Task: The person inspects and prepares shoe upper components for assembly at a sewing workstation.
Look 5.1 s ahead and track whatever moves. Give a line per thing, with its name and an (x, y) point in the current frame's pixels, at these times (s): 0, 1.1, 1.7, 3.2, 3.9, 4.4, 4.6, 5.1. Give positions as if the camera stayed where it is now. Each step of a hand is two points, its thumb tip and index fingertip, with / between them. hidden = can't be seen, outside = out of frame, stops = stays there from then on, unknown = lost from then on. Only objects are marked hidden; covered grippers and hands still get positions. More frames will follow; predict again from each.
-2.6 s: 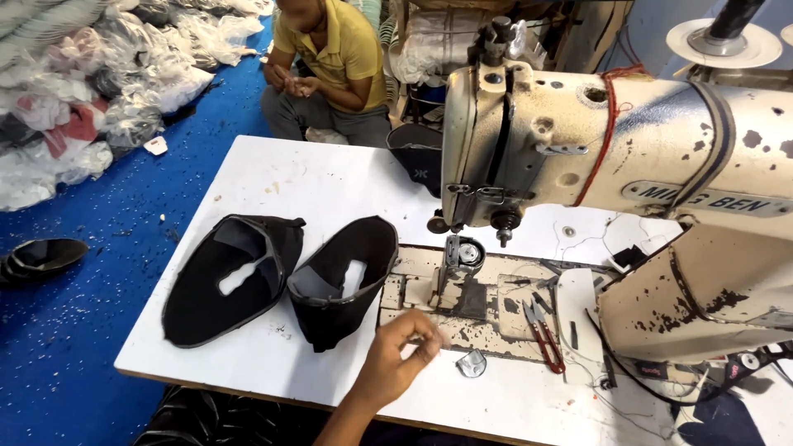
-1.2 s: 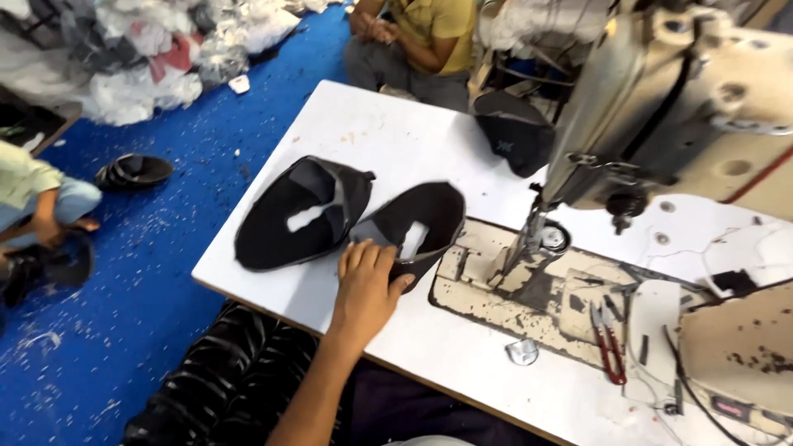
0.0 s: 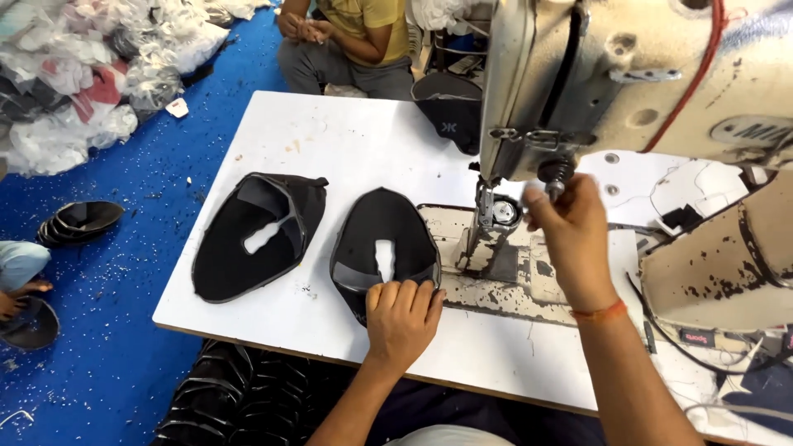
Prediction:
black shoe upper with grey lining: (384, 254) (379, 246) (428, 321) (451, 289) (452, 205) (447, 179) (451, 179) (465, 165)
left hand: (443, 294)/(429, 287) (432, 315)/(428, 307) (398, 333)/(393, 293) (466, 295)/(464, 304) (474, 203)/(472, 208) (466, 188)/(466, 185) (458, 202)/(471, 196) (454, 181)/(459, 177)
right hand: (538, 191)/(552, 191) (466, 281)/(473, 280) (463, 302)/(478, 289) (501, 294)/(502, 317) (500, 232)/(498, 254) (483, 233)/(479, 247) (486, 218)/(487, 239) (493, 232)/(484, 250)

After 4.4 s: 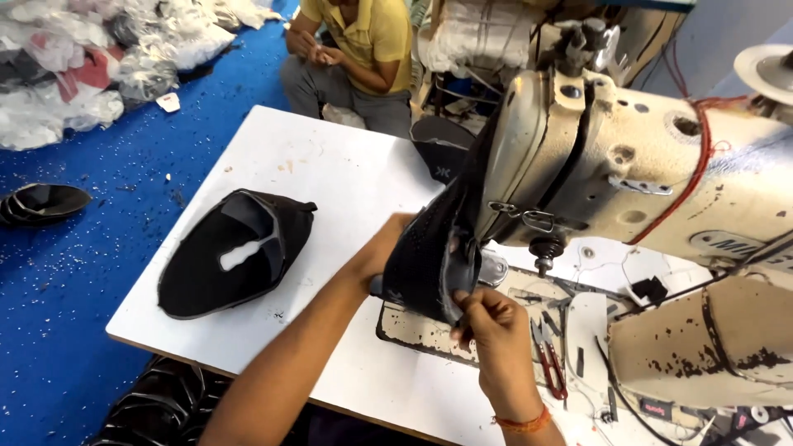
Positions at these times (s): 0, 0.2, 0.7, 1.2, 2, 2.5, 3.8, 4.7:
black shoe upper with grey lining: (436, 242) (440, 243) (457, 230) (457, 233) (448, 259) (454, 268) (468, 211) hidden
black shoe upper with heel loop: (235, 253) (235, 253) (235, 253) (235, 253) (235, 253) (235, 253) (235, 253) (351, 309)
left hand: (454, 254)/(454, 248) (445, 269)/(458, 261) (443, 244)/(448, 238) (435, 265)/(436, 257) (436, 271)/(449, 243) (451, 280)/(453, 273) (466, 213)/(470, 207) (337, 413)/(335, 420)
right hand: (464, 298)/(458, 313) (469, 284)/(467, 305) (474, 298)/(462, 315) (467, 285)/(451, 300) (462, 307)/(460, 317) (467, 307)/(459, 316) (451, 284)/(445, 311) (413, 373)/(420, 333)

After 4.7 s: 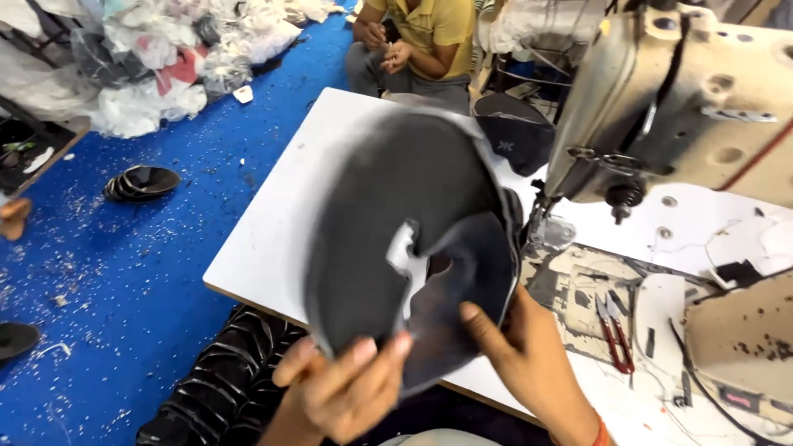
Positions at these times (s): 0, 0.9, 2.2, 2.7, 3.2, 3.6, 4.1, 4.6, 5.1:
black shoe upper with grey lining: hidden (620, 210) (620, 210) (620, 210) (620, 210) (620, 210) (605, 217) (597, 220) (665, 204)
black shoe upper with heel loop: (411, 254) (459, 354) (499, 231) (510, 215) (504, 214) (504, 193) (509, 189) (525, 189) (493, 170)
left hand: (402, 336)/(400, 343) (530, 335)/(536, 344) (491, 256)/(486, 235) (528, 216)/(516, 168) (539, 221)/(534, 192) (523, 217)/(524, 210) (522, 209)/(529, 201) (525, 210)/(531, 205) (475, 269)/(477, 262)
right hand: (469, 312)/(475, 281) (537, 379)/(533, 364) (531, 258)/(522, 273) (530, 260)/(523, 283) (521, 262)/(511, 284) (536, 240)/(526, 270) (576, 236)/(567, 211) (629, 181)/(639, 167) (642, 210)/(639, 206)

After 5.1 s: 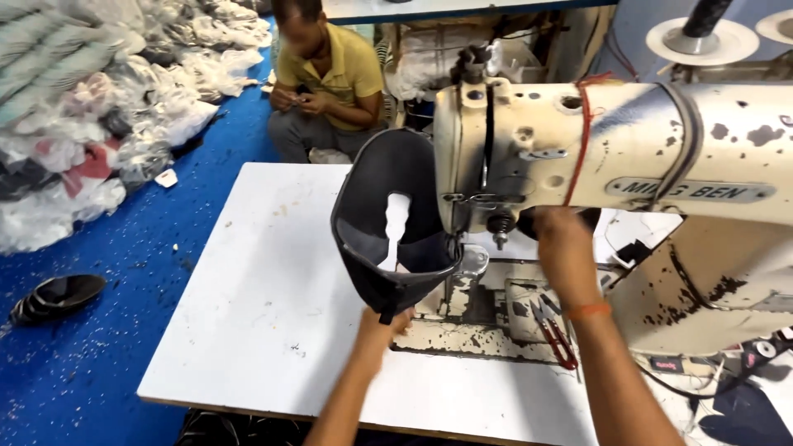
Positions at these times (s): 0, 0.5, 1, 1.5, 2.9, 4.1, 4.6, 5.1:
black shoe upper with grey lining: (551, 223) (542, 243) (532, 259) (543, 275) (580, 299) (602, 346) (574, 320) (587, 371)
red-handled thread snips: (554, 334) (548, 324) (549, 325) (531, 349) hidden hidden hidden (559, 387)
left hand: (411, 312)/(413, 303) (510, 347)/(515, 318) (506, 324)/(511, 297) (500, 340)/(502, 304) (549, 384)/(562, 380) (538, 401)/(546, 385) (530, 394)/(538, 352) (498, 366)/(512, 375)
right hand: (540, 228)/(538, 224) (549, 337)/(560, 329) (550, 351)/(557, 340) (541, 367)/(548, 353) (642, 383)/(636, 337) outside/(683, 408) (692, 443)/(697, 403) outside/(617, 425)

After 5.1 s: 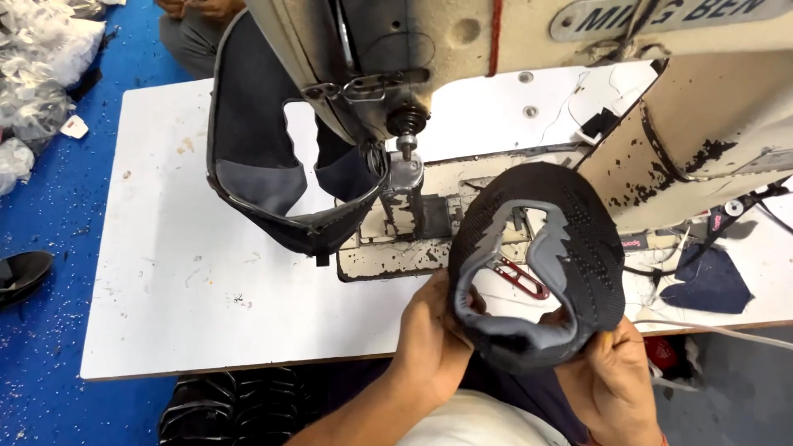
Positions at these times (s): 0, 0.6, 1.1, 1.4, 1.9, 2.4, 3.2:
black shoe upper with grey lining: (535, 266) (549, 270) (526, 267) (518, 239) hidden hidden hidden
black shoe upper with heel loop: (295, 142) (295, 142) (295, 142) (295, 142) (295, 142) (350, 179) (339, 107)
left hand: (445, 275)/(459, 283) (439, 287)/(433, 262) (519, 380)/(505, 349) (496, 354)/(488, 325) (280, 250)/(337, 240) (336, 231)/(330, 188) (330, 150)/(345, 150)
right hand: (604, 340)/(572, 312) (626, 336)/(597, 307) (590, 324)/(579, 305) (582, 290)/(575, 256) (453, 169)/(456, 169) (390, 206)/(382, 238) (382, 186)/(373, 209)

